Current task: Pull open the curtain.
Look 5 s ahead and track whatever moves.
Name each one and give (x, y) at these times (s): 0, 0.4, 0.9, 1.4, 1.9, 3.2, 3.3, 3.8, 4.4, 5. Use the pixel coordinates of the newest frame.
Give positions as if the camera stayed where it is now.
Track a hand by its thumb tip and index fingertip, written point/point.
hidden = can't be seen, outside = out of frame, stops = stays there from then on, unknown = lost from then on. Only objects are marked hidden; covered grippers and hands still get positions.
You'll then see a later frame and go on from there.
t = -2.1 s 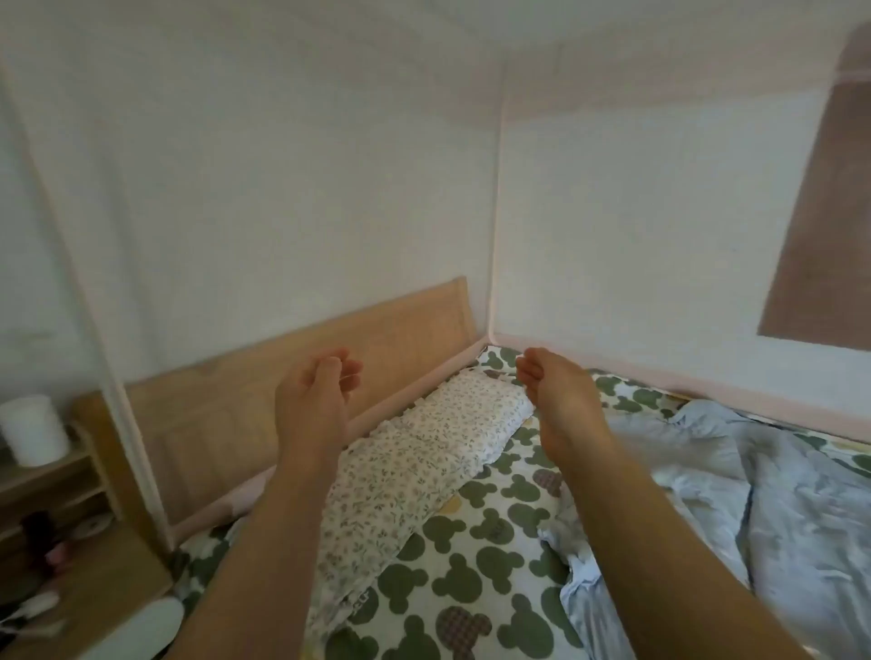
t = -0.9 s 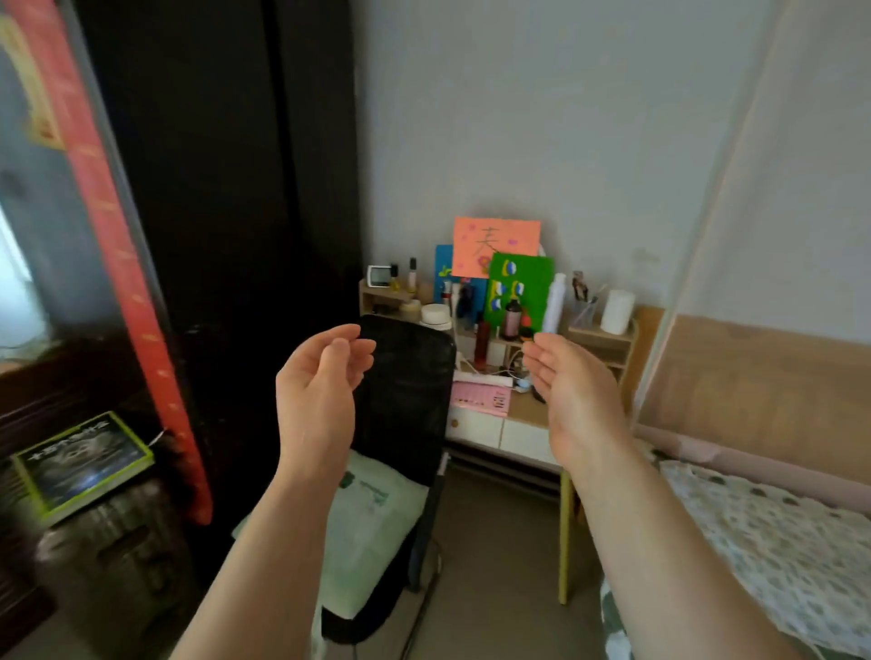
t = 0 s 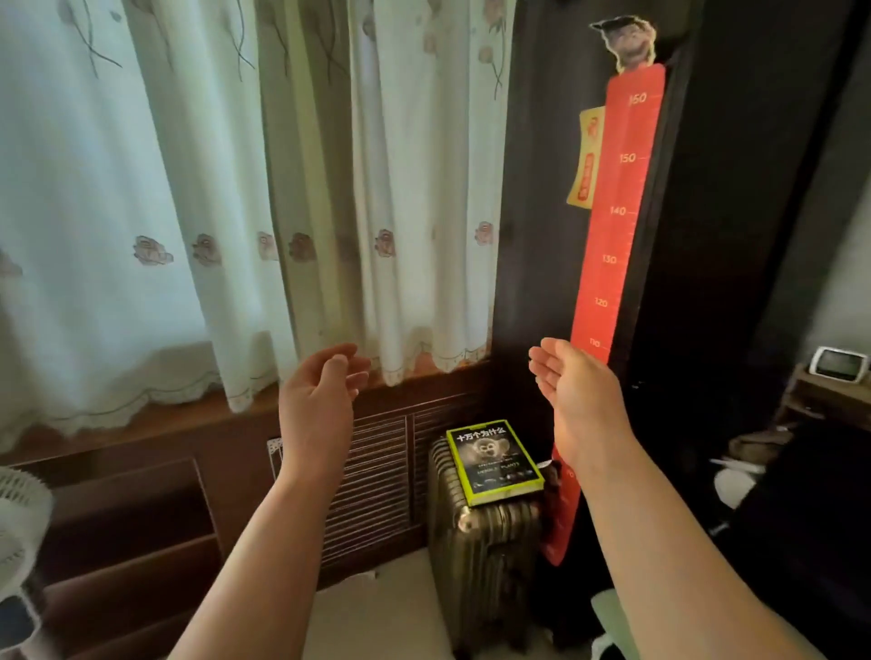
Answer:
cream rose-patterned curtain panel: (122, 177) (122, 177) (122, 177) (122, 177) (119, 175) (80, 189) (85, 186) (113, 173) (11, 169) (11, 168)
left hand: (337, 358)/(360, 346) (243, 340)/(263, 330) (242, 278)/(248, 269) (206, 260)/(177, 258) (206, 242)/(171, 240) (18, 253)/(6, 258) (34, 255)/(23, 259) (102, 246)/(102, 239) (39, 218)/(14, 224) (20, 229)/(17, 226)
right hand: (553, 345)/(533, 342) (424, 316)/(408, 314) (377, 268)/(369, 279) (315, 259)/(305, 267) (277, 246)/(286, 247) (174, 236)/(187, 226) (197, 228)/(227, 215) (258, 230)/(267, 237) (139, 246)/(141, 251) (110, 207)/(110, 200)

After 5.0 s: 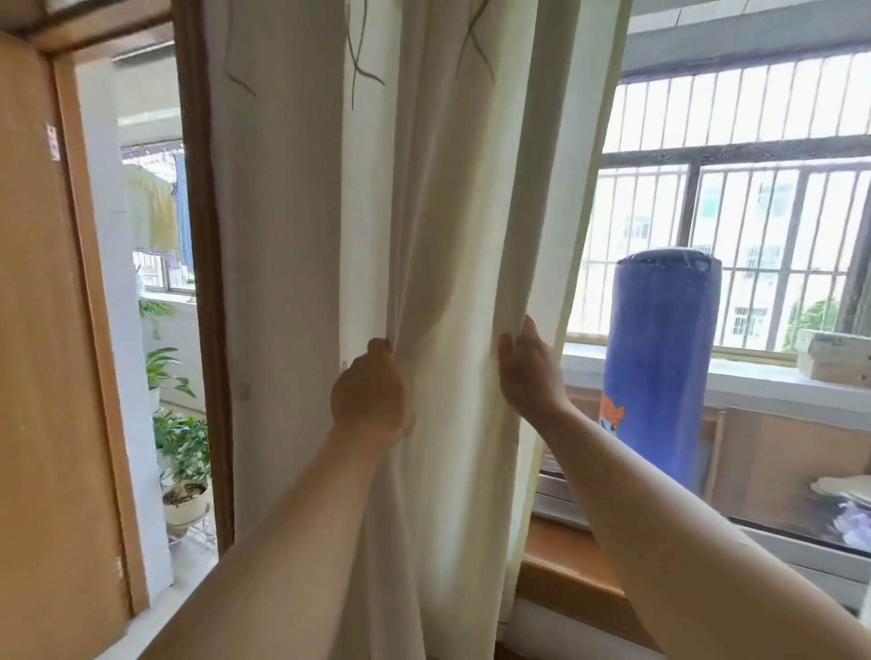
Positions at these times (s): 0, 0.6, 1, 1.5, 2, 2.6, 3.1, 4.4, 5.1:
cream rose-patterned curtain panel: (395, 272) (318, 248) (281, 216) (277, 202) (189, 201) (157, 205) (157, 205) hidden hidden
left hand: (379, 365)/(380, 357) (251, 341)/(253, 337) (238, 262)/(214, 253) (209, 272)/(205, 276) (161, 274)/(156, 273) (253, 231)/(206, 192) (387, 240)/(352, 201) outside outside
right hand: (506, 337)/(508, 322) (369, 330)/(361, 314) (314, 241)/(331, 225) (291, 246)/(292, 221) (237, 253)/(238, 225) (308, 231)/(322, 193) (441, 241)/(462, 193) outside outside

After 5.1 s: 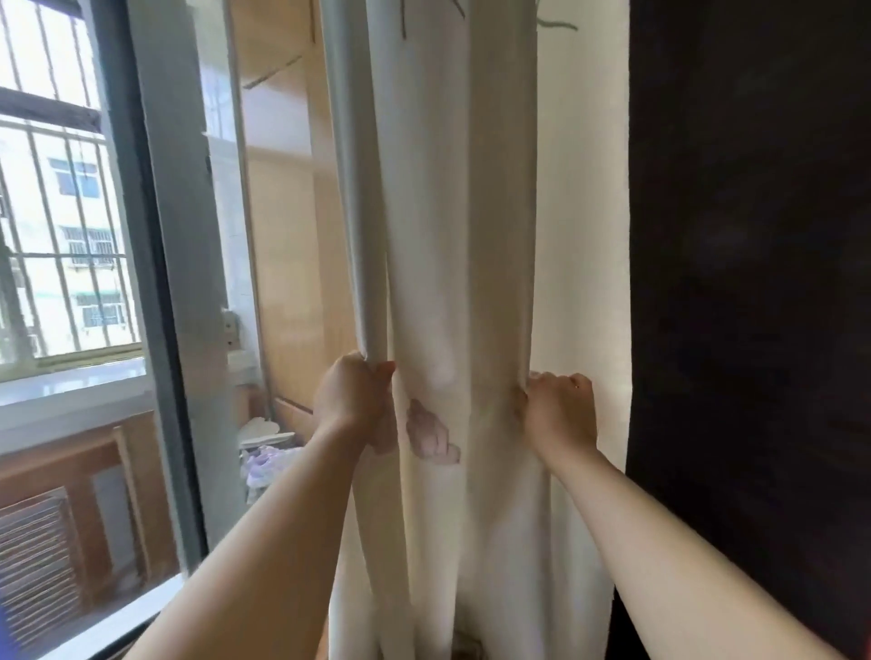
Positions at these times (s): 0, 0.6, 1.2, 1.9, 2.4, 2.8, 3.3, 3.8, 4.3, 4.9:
cream rose-patterned curtain panel: (490, 286) (549, 286) (527, 266) (534, 256) (546, 250) (562, 247) (559, 250) (543, 248) (556, 240) (565, 251)
left hand: (387, 359)/(371, 375) (541, 335)/(441, 293) (515, 315)/(498, 329) (498, 302)/(485, 309) (497, 308)/(501, 266) (509, 309)/(516, 271) (513, 307)/(522, 275) (506, 324)/(490, 293) (496, 319)/(472, 302) (447, 335)/(427, 320)
right hand: (541, 390)/(527, 396) (586, 363)/(675, 328) (574, 347)/(559, 337) (548, 321)/(559, 309) (551, 301)/(550, 262) (571, 295)/(575, 264) (558, 300)/(566, 266) (542, 311)/(568, 276) (546, 314)/(557, 288) (531, 341)/(528, 315)

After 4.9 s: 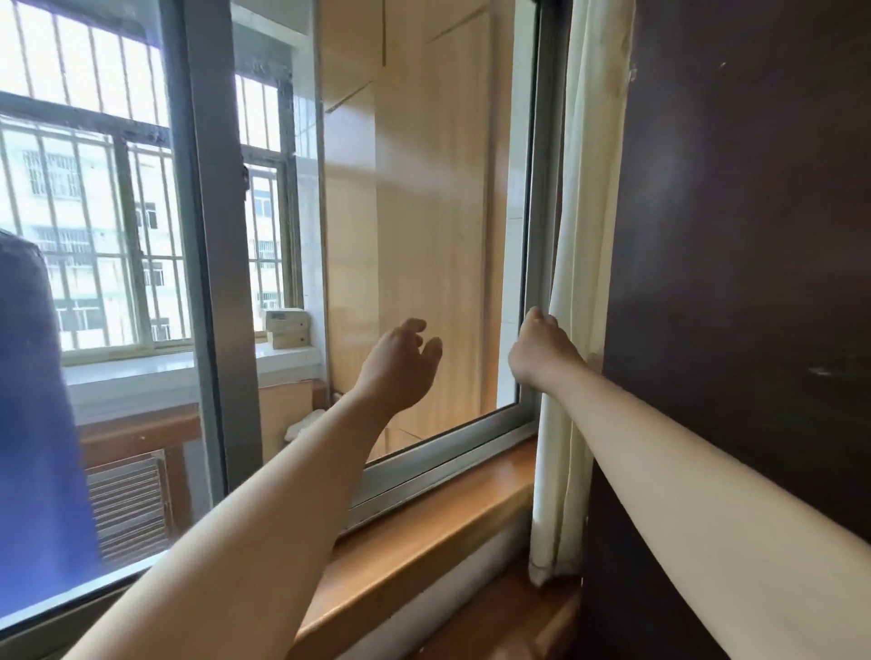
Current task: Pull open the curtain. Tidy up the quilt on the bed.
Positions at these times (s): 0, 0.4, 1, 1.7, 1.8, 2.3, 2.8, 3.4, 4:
left hand: (438, 334)/(425, 319) (349, 329)/(342, 314) (93, 432)/(128, 399) outside/(145, 618) outside unknown
right hand: (530, 347)/(533, 321) (478, 347)/(479, 323) (326, 427)/(367, 369) outside/(554, 643) outside unknown

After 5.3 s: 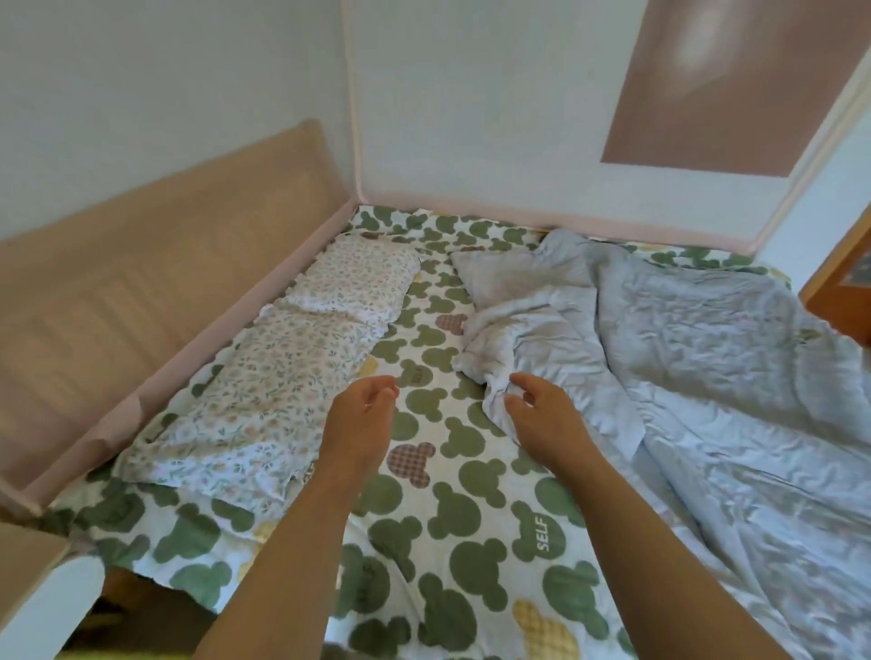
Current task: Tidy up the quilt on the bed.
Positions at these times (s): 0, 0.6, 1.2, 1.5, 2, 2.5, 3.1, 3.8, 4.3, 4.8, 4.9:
light grey quilt: (694, 388) (694, 388) (694, 388) (694, 388) (694, 388) (554, 366) (533, 363) (498, 394) (485, 409) (477, 440) (476, 448)
left hand: (385, 386)/(398, 378) (369, 316)/(380, 314) (405, 318)/(411, 321) (433, 335)/(439, 334) (456, 364)/(464, 355) (464, 365)/(472, 366) (432, 384)/(435, 387) (358, 455)/(351, 457) (350, 462)/(345, 464) (329, 496)/(339, 471) (316, 511)/(326, 485)
right hand: (507, 393)/(508, 369) (446, 341)/(457, 335) (461, 348)/(469, 343) (464, 356)/(472, 352) (484, 377)/(500, 359) (488, 391)/(490, 386) (471, 406)/(466, 404) (406, 471)/(402, 472) (395, 502)/(406, 480) (388, 526)/(388, 531) (369, 546)/(374, 554)

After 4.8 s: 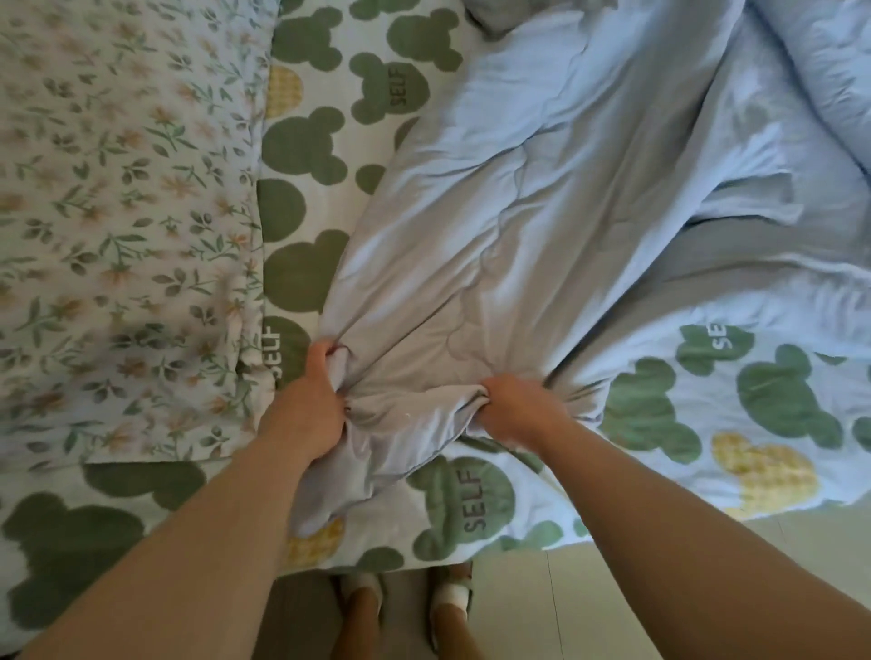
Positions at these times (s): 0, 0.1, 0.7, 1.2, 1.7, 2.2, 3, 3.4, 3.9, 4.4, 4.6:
light grey quilt: (640, 191) (641, 211) (596, 208) (503, 219) (399, 156) (455, 204) (500, 266) (523, 305) (525, 284) (486, 309) (487, 315)
left hand: (337, 384)/(333, 331) (324, 420)/(320, 365) (338, 333)/(319, 331) (326, 327)/(312, 325) (208, 367)/(185, 378) (258, 460)/(218, 475) (377, 584)/(381, 538) (375, 554)/(380, 542) (359, 543)/(323, 531) (218, 570)/(232, 560) (226, 643)/(226, 574)
right hand: (478, 403)/(473, 404) (458, 447)/(465, 449) (392, 245)/(402, 221) (407, 215)/(434, 185) (191, 217)/(198, 206) (350, 502)/(363, 433) (489, 553)/(488, 503) (508, 519)/(500, 521) (495, 515)/(486, 469) (407, 555)/(412, 563) (394, 604)/(396, 573)

